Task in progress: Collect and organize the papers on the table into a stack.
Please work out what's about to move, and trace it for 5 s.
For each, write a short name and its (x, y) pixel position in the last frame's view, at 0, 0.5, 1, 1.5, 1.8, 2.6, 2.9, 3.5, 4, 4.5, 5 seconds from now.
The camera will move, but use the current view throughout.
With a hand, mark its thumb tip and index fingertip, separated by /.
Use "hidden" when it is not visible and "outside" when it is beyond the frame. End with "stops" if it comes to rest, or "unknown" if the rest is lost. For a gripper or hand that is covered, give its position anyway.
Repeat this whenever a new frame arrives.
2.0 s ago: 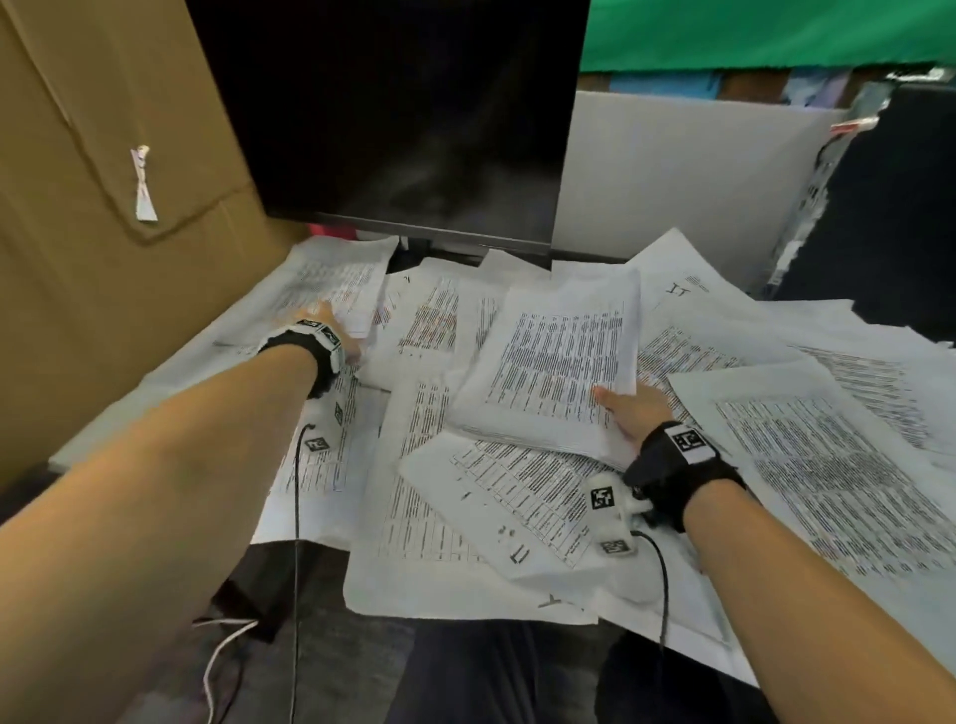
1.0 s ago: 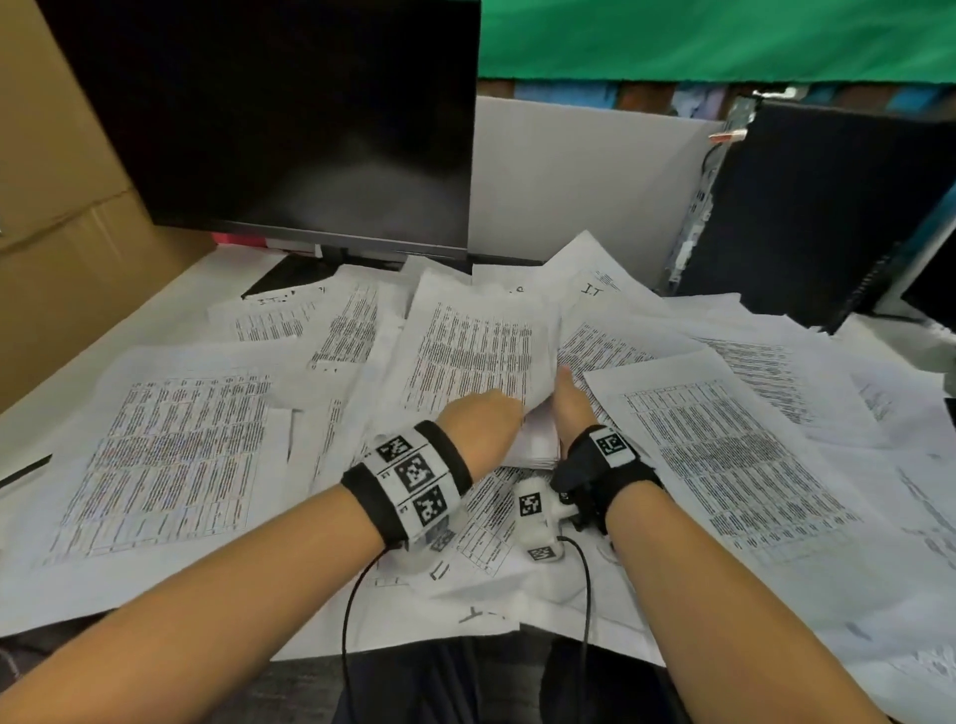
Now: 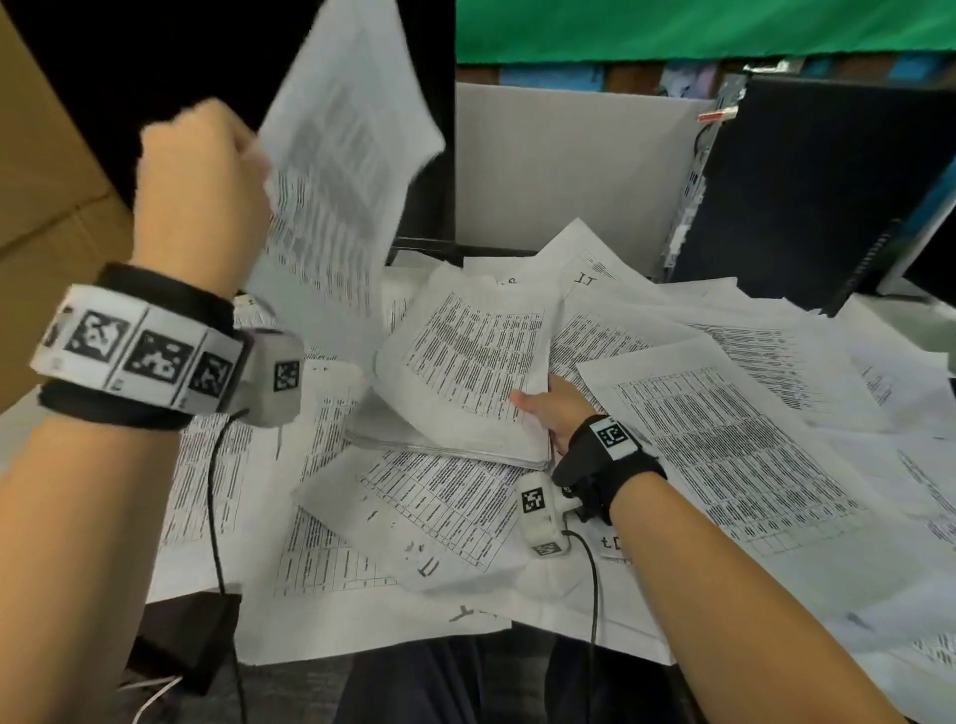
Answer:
thick stack of printed papers: (466, 366) (468, 430) (478, 374) (469, 368) (469, 366) (467, 363) (469, 365) (467, 367) (466, 367) (456, 423) (464, 377)
printed table sheet: (336, 202) (476, 297) (478, 352) hidden hidden hidden hidden hidden hidden hidden hidden
bunch of printed sheets: (202, 478) (202, 478) (202, 478) (195, 431) (188, 421) (215, 359) (229, 350) (241, 281) outside outside (394, 122)
left hand: (241, 152)/(246, 157) (379, 313)/(389, 315) (428, 372)/(385, 346) (145, 373)/(98, 390) (122, 409)/(115, 420) (209, 358)/(170, 343) (253, 350)/(223, 352) (242, 329)/(230, 328) outside outside (350, 146)/(339, 145)
right hand: (502, 394)/(513, 388) (505, 396)/(516, 389) (513, 356)/(528, 371) (505, 383)/(529, 383) (503, 385)/(521, 384) (506, 387)/(521, 387) (507, 387)/(521, 385) (507, 385)/(522, 386) (508, 383)/(523, 388) (487, 282)/(510, 250) (526, 362)/(542, 366)

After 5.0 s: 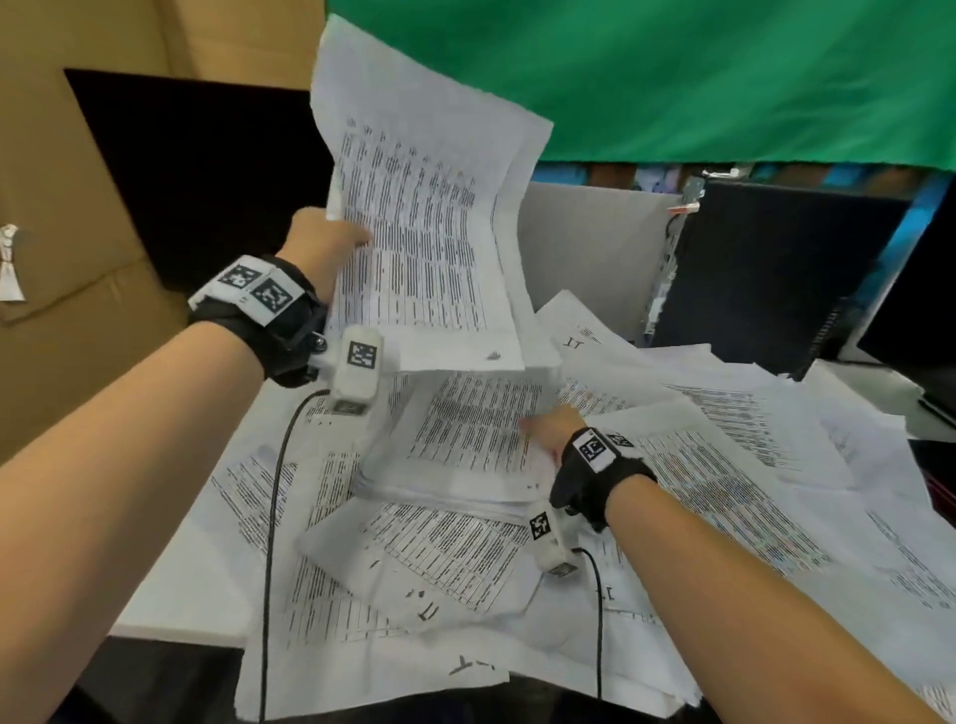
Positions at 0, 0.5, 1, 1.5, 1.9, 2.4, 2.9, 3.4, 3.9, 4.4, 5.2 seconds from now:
thick stack of printed papers: (463, 433) (460, 482) (489, 494) (476, 423) (507, 366) (549, 354) (515, 343) (559, 415) (551, 430) (551, 432) (369, 453)
bunch of printed sheets: (426, 231) (437, 330) (488, 389) hidden hidden hidden hidden hidden hidden hidden hidden
bunch of sheets marked IT: (317, 605) (317, 605) (317, 605) (317, 605) (317, 605) (317, 605) (317, 605) (317, 605) (328, 512) (331, 473) (290, 182)
left hand: (373, 232)/(362, 229) (383, 309)/(372, 315) (438, 384)/(425, 379) (418, 407)/(405, 414) (460, 352)/(452, 327) (521, 338)/(512, 307) (481, 383)/(460, 376) (297, 443)/(223, 461) (314, 453)/(263, 440) (327, 427)/(314, 416) outside
right hand: (521, 420)/(535, 424) (536, 414)/(540, 415) (559, 367)/(552, 398) (511, 439)/(516, 428) (550, 409)/(547, 369) (579, 331)/(591, 308) (548, 385)/(553, 376) (563, 435)/(583, 449) (569, 451)/(571, 459) (564, 452)/(576, 461) (407, 454)/(417, 454)

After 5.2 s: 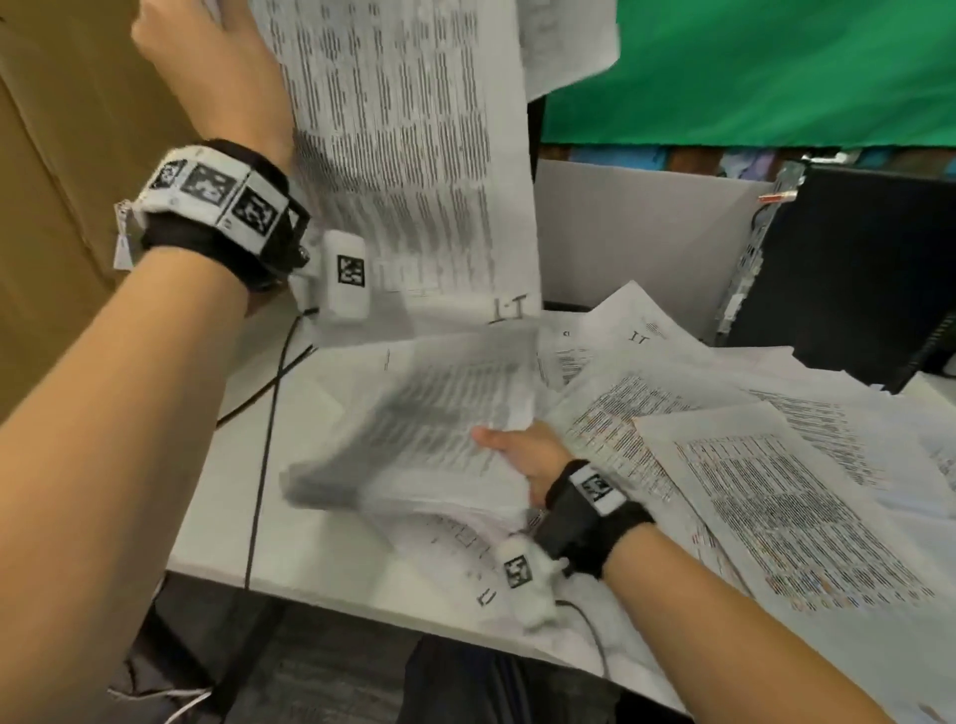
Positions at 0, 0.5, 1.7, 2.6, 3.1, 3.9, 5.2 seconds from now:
thick stack of printed papers: (433, 433) hidden (350, 432) stops
bunch of sheets marked IT: (403, 157) (444, 331) (598, 482) hidden hidden hidden hidden
small bunch of printed sheets: hidden hidden (711, 360) (640, 401) hidden hidden hidden
stack of printed papers: hidden hidden hidden (588, 535) (617, 458) (582, 457) (621, 434)
printed table sheet: (792, 515) (792, 515) hidden hidden (804, 533) (693, 422) hidden
left hand: outside (345, 267)/(332, 246) (538, 437)/(520, 431) (547, 414)/(528, 425) (560, 470)/(554, 437) (527, 410)/(552, 434) (561, 419)/(544, 430)
right hand: (470, 437)/(478, 438) (523, 402)/(503, 395) (736, 409)/(732, 404) (714, 406)/(713, 412) (829, 513)/(888, 506) (705, 430)/(703, 427) (793, 450)/(797, 464)

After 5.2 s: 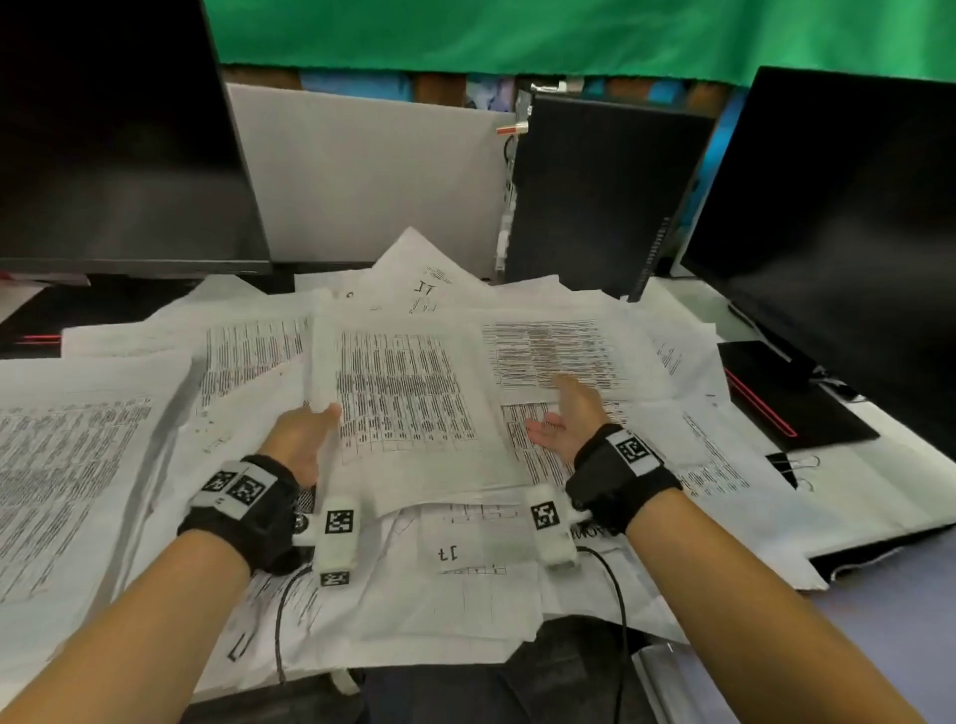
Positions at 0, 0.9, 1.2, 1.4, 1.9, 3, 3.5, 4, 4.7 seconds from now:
stack of printed papers: (406, 396) (408, 445) (416, 432) (416, 419) (423, 363) (411, 316) (416, 309) (422, 258) (421, 277)
printed table sheet: (553, 354) (444, 341) (416, 417) hidden hidden hidden hidden hidden hidden
printed sheet marked ADMIN: (530, 440) (530, 440) (530, 440) (545, 441) (544, 317) hidden hidden hidden hidden
left hand: (336, 397)/(327, 411) (313, 383)/(363, 408) (360, 434)/(366, 412) (361, 430)/(364, 407) (354, 370)/(375, 358) (329, 311)/(360, 307) (327, 293)/(347, 288) (328, 212)/(282, 147) (317, 267)/(320, 223)
right hand: (551, 375)/(561, 383) (494, 386)/(487, 374) (494, 390)/(512, 364) (549, 416)/(570, 413) (553, 348)/(537, 341) (532, 312)/(504, 292) (487, 292)/(472, 287) (475, 202)/(486, 182) (449, 267)/(468, 248)

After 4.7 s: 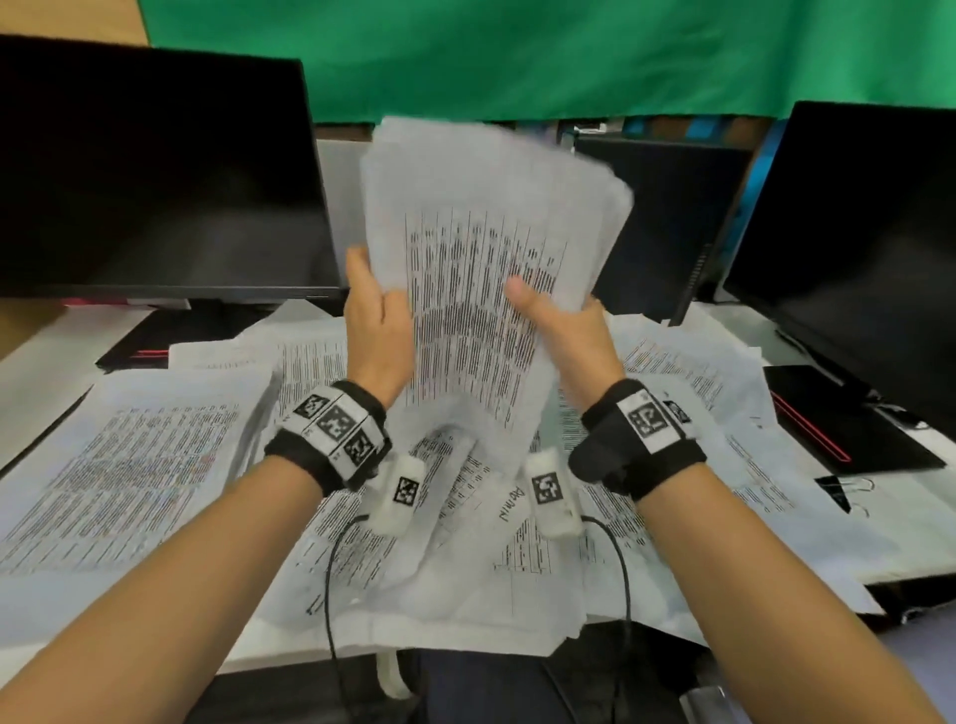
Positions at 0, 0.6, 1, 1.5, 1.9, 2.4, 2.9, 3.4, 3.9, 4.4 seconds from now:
stack of printed papers: (478, 299) (506, 365) (521, 411) (533, 403) (541, 433) (522, 418) (527, 417) (519, 412) (520, 413) (533, 432)
printed sheet marked IT: (366, 537) (366, 537) (365, 492) (377, 351) (484, 345) (534, 402) hidden hidden hidden hidden
printed sheet marked Admin: (478, 500) (478, 500) (478, 500) (478, 500) (478, 500) (478, 500) (478, 500) (405, 473) (451, 377) (514, 360)
left hand: (392, 290)/(395, 253) (446, 345)/(444, 356) (326, 434)/(297, 420) (328, 271)/(319, 273) (409, 316)/(401, 311) (472, 375)/(456, 360) (473, 409)/(447, 397) (323, 447)/(248, 463) (379, 345)/(375, 327) (468, 346)/(459, 330)
right hand: (503, 289)/(519, 273) (525, 391)/(519, 378) (551, 424)/(560, 426) (569, 428)/(576, 419) (553, 422)/(570, 414) (542, 421)/(562, 409) (540, 427)/(568, 415) (546, 432)/(566, 419) (551, 434)/(570, 415) (558, 422)/(560, 422)

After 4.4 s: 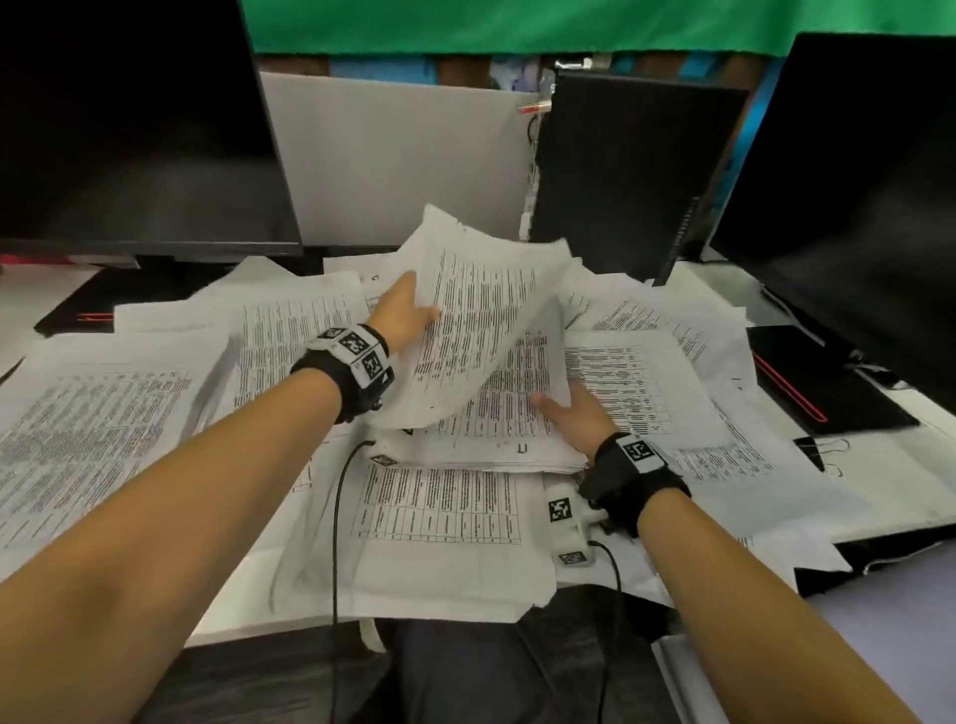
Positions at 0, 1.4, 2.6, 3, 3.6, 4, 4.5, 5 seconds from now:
stack of printed papers: (508, 396) (484, 385) (493, 407) (533, 344) (463, 405) (413, 327) (423, 336) (422, 297)
printed sheet marked Admin: (471, 316) (484, 379) hidden hidden hidden hidden hidden hidden
sheaf of printed table sheets: (441, 508) (426, 503) (423, 187) (383, 229) (424, 262) (407, 307) hidden hidden
left hand: (437, 305)/(428, 288) (364, 434)/(340, 437) (341, 203)/(344, 228) (329, 259)/(342, 283) (325, 286)/(353, 300) (354, 351)/(347, 318) (333, 192)/(336, 172) (382, 229)/(376, 187)
right hand: (533, 386)/(536, 386) (538, 385)/(541, 391) (538, 403)/(544, 385) (592, 365)/(587, 358) (511, 398)/(496, 381) (513, 341)/(494, 344) (493, 255)/(505, 215) (478, 228)/(483, 195)

